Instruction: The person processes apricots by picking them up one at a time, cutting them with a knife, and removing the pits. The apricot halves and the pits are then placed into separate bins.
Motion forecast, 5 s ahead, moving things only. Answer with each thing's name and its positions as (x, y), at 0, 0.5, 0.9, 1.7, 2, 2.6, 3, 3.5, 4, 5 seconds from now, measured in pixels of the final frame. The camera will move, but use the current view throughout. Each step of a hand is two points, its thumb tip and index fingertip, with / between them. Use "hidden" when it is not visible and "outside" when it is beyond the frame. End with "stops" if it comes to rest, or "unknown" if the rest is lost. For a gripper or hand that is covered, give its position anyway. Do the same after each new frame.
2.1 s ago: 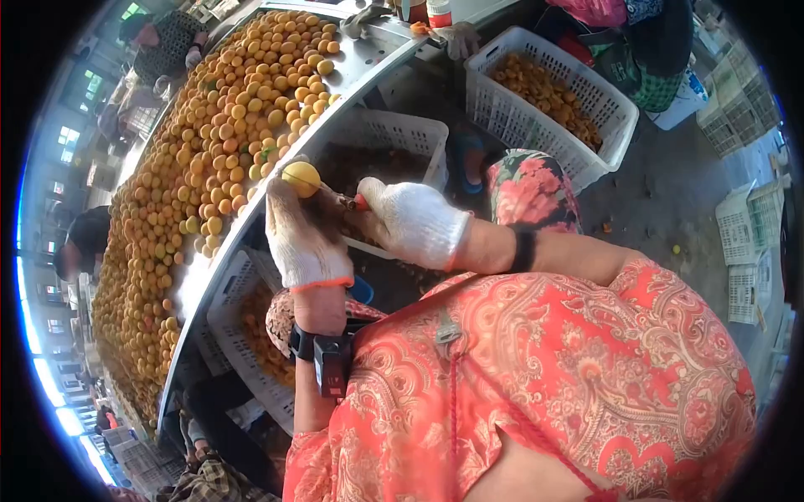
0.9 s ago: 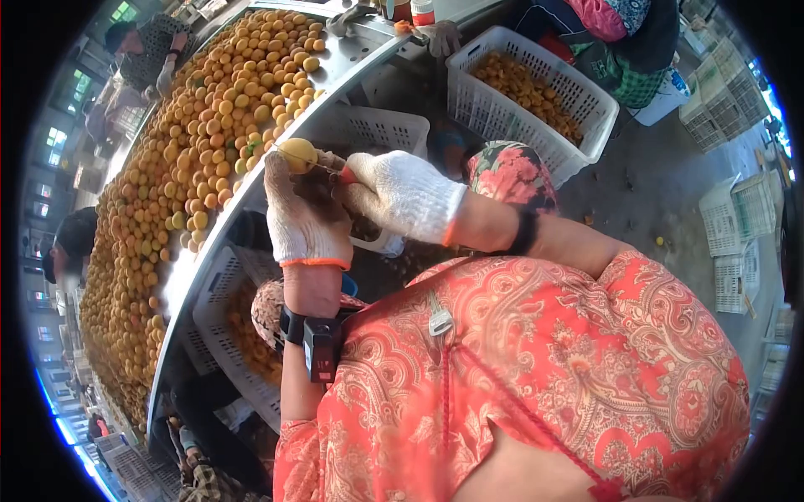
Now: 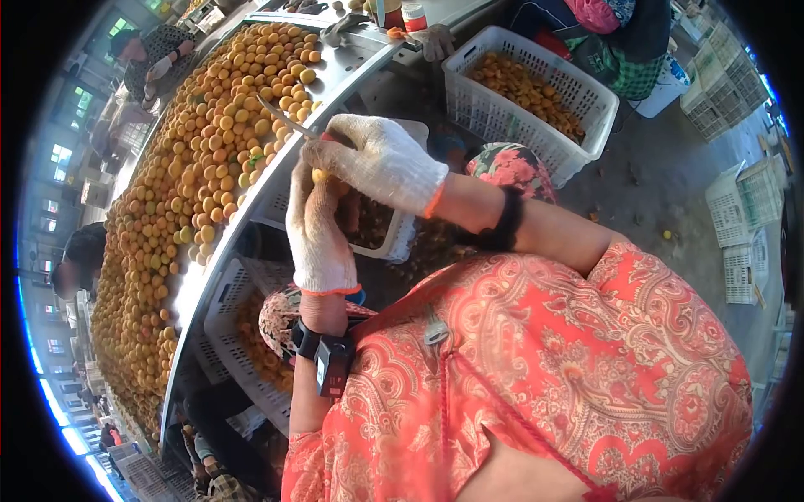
curved knife with red handle: (314, 136) (319, 122) (309, 146) (311, 216) (349, 122) (357, 102) (331, 164) (385, 89) (401, 77) (362, 139)
yellow apricot: (320, 174) hidden hidden hidden (337, 198) (330, 200) (337, 207) (333, 199) (347, 202) (378, 238)
left hand: (322, 166)/(333, 152) (313, 157)/(327, 145) (295, 174)/(325, 170) (328, 198)/(376, 202) (327, 176)/(356, 202) (301, 183)/(343, 168) (331, 185)/(339, 193) (339, 195)/(337, 175) (358, 185)/(363, 187) (383, 199)/(381, 217)
right hand: (313, 153)/(328, 156) (306, 144)/(325, 144) (307, 165)/(320, 162) (330, 222)/(334, 203) (335, 135)/(334, 148) (335, 135)/(342, 142) (344, 179)/(344, 160) (358, 128)/(356, 116) (351, 78)/(348, 103) (319, 183)/(337, 188)

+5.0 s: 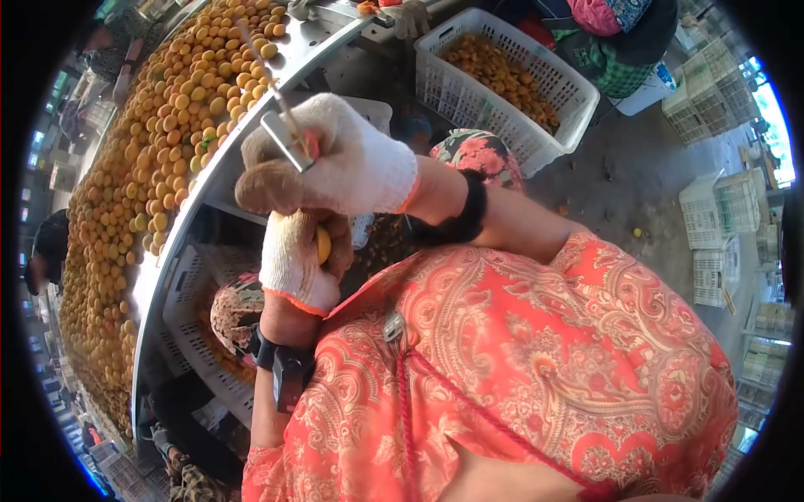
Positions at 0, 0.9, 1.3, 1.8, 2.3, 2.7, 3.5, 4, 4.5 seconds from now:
curved knife with red handle: (293, 133) (345, 89) (395, 39) (379, 78) (350, 100) (351, 74) (365, 69) (322, 79) (360, 50)
yellow apricot: (322, 241) (273, 204) (296, 197) (302, 202) (297, 203) (296, 202) (307, 206) (340, 211) (317, 190)
left hand: (329, 196)/(326, 216) (293, 187)/(291, 169) (282, 183)/(309, 175) (296, 196)/(314, 175) (303, 194)/(307, 179) (307, 192)/(311, 184) (332, 203)/(328, 192) (331, 201)/(348, 197) (319, 192)/(334, 184)
right hand: (238, 193)/(264, 194) (267, 123)/(278, 142) (339, 21)/(354, 102) (299, 65)/(311, 119) (261, 101)/(304, 149) (288, 63)/(299, 123) (315, 66)/(329, 102) (269, 106)/(301, 137) (279, 70)/(296, 96)

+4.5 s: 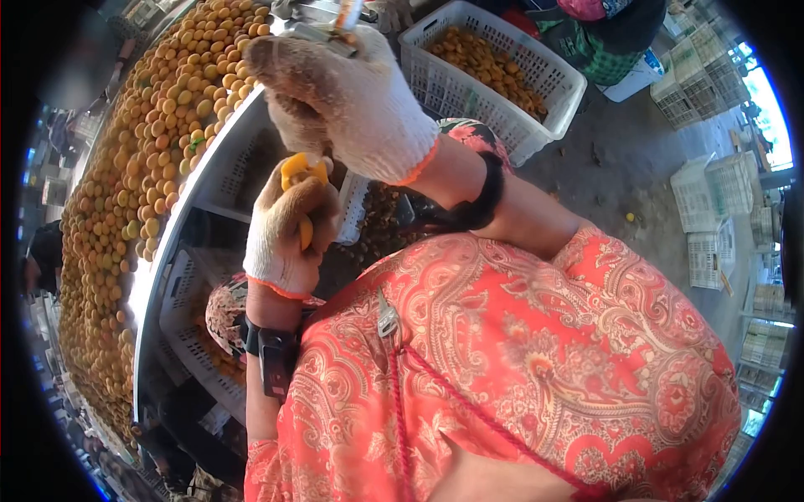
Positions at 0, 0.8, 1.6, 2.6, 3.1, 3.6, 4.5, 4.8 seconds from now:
curved knife with red handle: (339, 38) (338, 62) (342, 93) (341, 58) (326, 61) (342, 54) (326, 80) (343, 62)
yellow apricot: (304, 182) (304, 193) (282, 196) (305, 212) (293, 222) (290, 212) (292, 201) (299, 213)
left hand: (306, 183)/(321, 176) (309, 193)/(322, 173) (305, 184)/(297, 166) (282, 170)/(310, 174) (272, 169)/(301, 183) (266, 165)/(295, 179) (246, 171)/(269, 181) (259, 170)/(283, 186)
right hand: (261, 61)/(278, 86) (261, 57)/(285, 110) (252, 113)/(253, 104) (283, 58)/(303, 103) (273, 66)/(308, 114) (303, 47)/(322, 97) (250, 89)/(247, 103) (287, 53)/(305, 109)

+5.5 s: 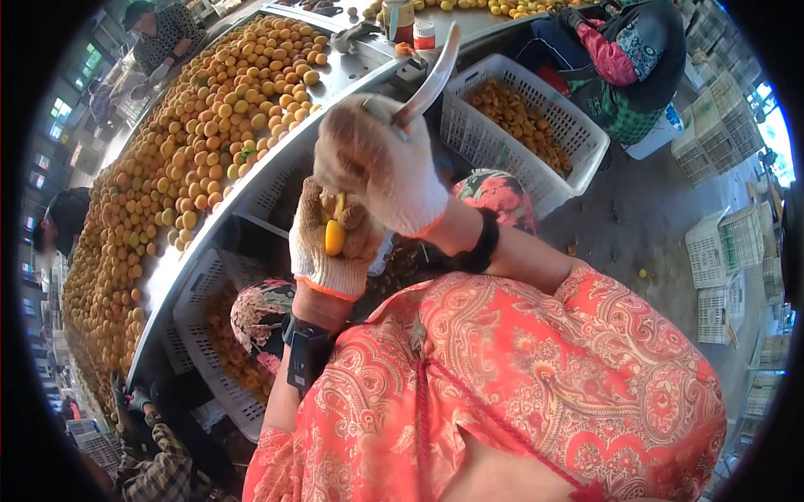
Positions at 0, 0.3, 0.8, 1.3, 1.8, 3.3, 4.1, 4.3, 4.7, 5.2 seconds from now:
curved knife with red handle: (401, 119) (326, 225) (313, 245) (322, 250) (349, 186) (311, 202) (318, 194) (318, 195) (321, 194) (322, 188)
yellow apricot: (335, 226) (325, 235) (311, 233) (297, 231) (190, 320) hidden hidden hidden hidden hidden
yellow apricot: hidden hidden hidden hidden hidden (260, 187) (285, 171) (292, 176) (294, 174) (302, 170)
left hand: (303, 186)/(340, 189) (282, 195)/(315, 204) (289, 211)/(311, 203) (276, 211)/(301, 215) (160, 297)/(155, 305) (269, 199)/(258, 169) (254, 170)/(280, 154) (267, 171)/(292, 164) (270, 168)/(299, 161) (275, 166)/(310, 165)
right hand: (329, 117)/(337, 155) (332, 225)/(310, 206) (329, 252)/(303, 224) (312, 250)/(313, 231) (353, 201)/(357, 190) (311, 230)/(329, 218) (321, 212)/(336, 199) (323, 213)/(336, 201) (323, 211)/(337, 200) (324, 202)/(329, 180)

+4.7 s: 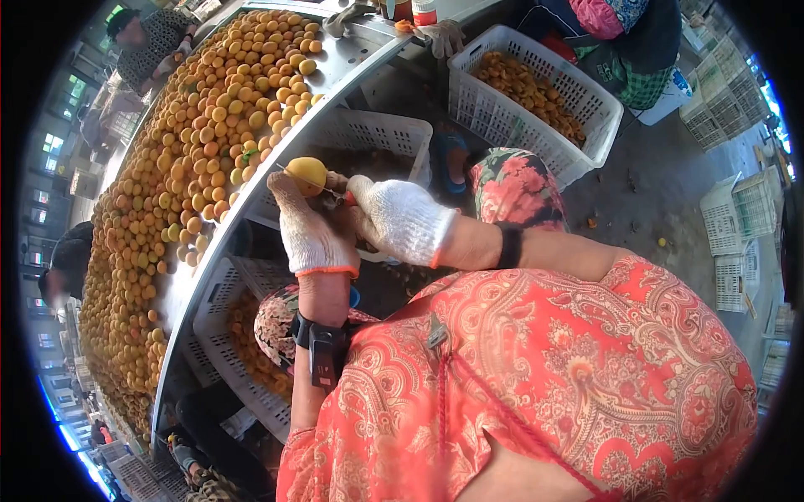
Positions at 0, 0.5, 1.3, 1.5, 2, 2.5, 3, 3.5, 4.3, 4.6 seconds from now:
curved knife with red handle: (339, 196) (339, 188) (334, 118) (326, 135) (323, 157) (336, 196) (344, 143) (420, 71) (446, 62) (443, 67)
yellow apricot: (305, 177) (313, 170) (325, 171) hidden hidden hidden (349, 221) (368, 213) (377, 220) (371, 215)
left hand: (277, 174)/(309, 161) (283, 170)/(321, 163) (328, 178)/(324, 147) (328, 183)/(339, 182) (310, 183)/(343, 159) (333, 194)/(389, 212) (311, 186)/(345, 177) (331, 185)/(368, 193) (353, 190)/(374, 197) (345, 185)/(371, 185)
right hand: (343, 215)/(358, 200) (343, 203)/(345, 178) (317, 143)/(319, 143) (312, 154)/(320, 162) (312, 170)/(327, 173) (344, 197)/(351, 187) (328, 169)/(332, 162) (355, 72)/(356, 100) (378, 70)/(394, 107) (386, 60)/(390, 91)

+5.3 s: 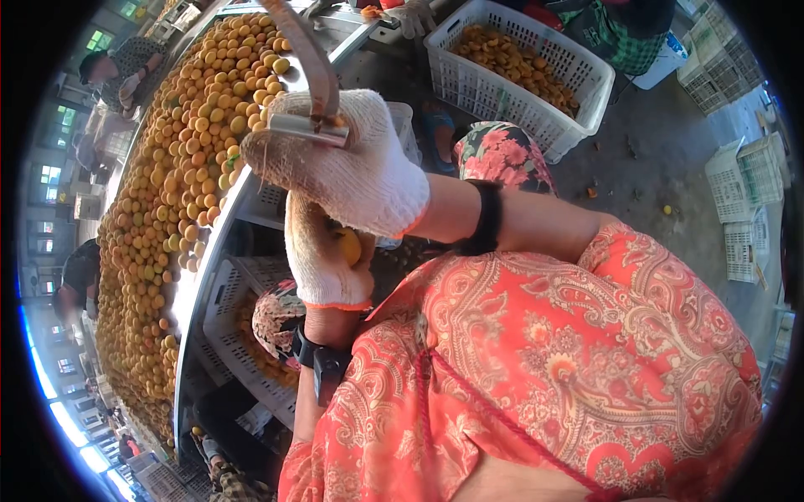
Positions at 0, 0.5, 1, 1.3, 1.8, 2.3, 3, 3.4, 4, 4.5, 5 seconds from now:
curved knife with red handle: (324, 123) (350, 56) (335, 59) (362, 43) (359, 52) (349, 62) (358, 77) (316, 180) (345, 140) (333, 162) (275, 172)
yellow apricot: (347, 243) (324, 211) (320, 215) (321, 215) (323, 217) (322, 213) (339, 189) (311, 220) (221, 335) hidden hidden
left hand: (364, 226)/(335, 183) (298, 191)/(323, 193) (331, 211)/(335, 194) (288, 194)/(328, 185) (291, 195)/(332, 183) (352, 208)/(342, 194) (367, 197)/(352, 174) (272, 188)/(313, 194) (203, 304)/(199, 309) (227, 198)/(227, 197) (218, 207)/(209, 173)
right hand: (245, 152)/(268, 157) (275, 78)/(296, 112) (262, 80)/(274, 99) (308, 54)/(323, 84) (315, 62)/(324, 88) (302, 73)/(307, 103) (320, 89)/(346, 112) (304, 218)/(295, 189) (346, 166)/(351, 141) (329, 181)/(347, 182) (274, 190)/(282, 190)

